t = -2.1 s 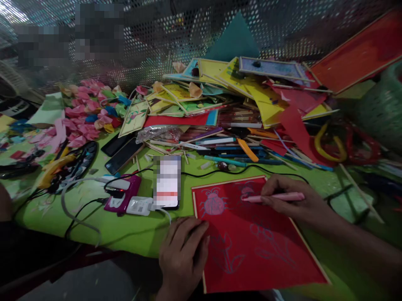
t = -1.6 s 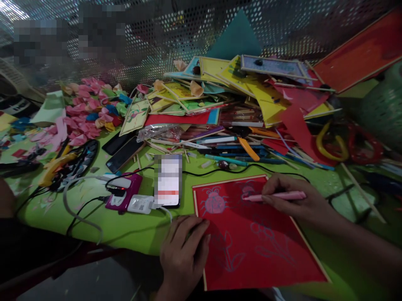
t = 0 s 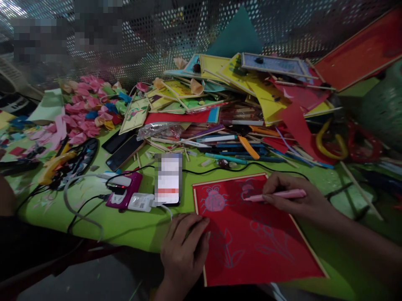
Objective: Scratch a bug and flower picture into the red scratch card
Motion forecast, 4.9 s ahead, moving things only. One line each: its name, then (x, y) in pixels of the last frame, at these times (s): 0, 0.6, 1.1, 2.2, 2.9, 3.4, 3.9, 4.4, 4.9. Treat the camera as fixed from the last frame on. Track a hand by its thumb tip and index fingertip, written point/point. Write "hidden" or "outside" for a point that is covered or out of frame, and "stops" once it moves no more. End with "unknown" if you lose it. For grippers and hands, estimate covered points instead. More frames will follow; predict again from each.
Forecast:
right hand: (263, 195)/(269, 201) (262, 195)/(269, 200) (261, 191)/(268, 196) (262, 191)/(271, 195) (263, 189)/(271, 193) stops

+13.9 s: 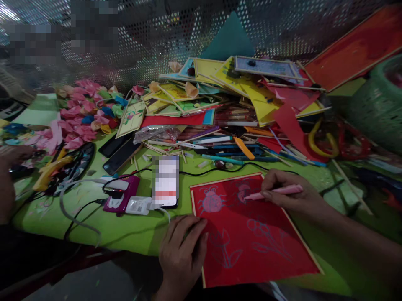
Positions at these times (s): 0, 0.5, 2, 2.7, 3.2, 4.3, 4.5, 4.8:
pink pen: (273, 193) (272, 193) (272, 193) (272, 192) (275, 188) stops
right hand: (260, 190)/(269, 195) (258, 191)/(267, 196) (259, 192)/(267, 197) (260, 190)/(267, 194) (262, 185)/(270, 191) (266, 183)/(273, 187) (264, 182)/(271, 187) (263, 183)/(270, 188)

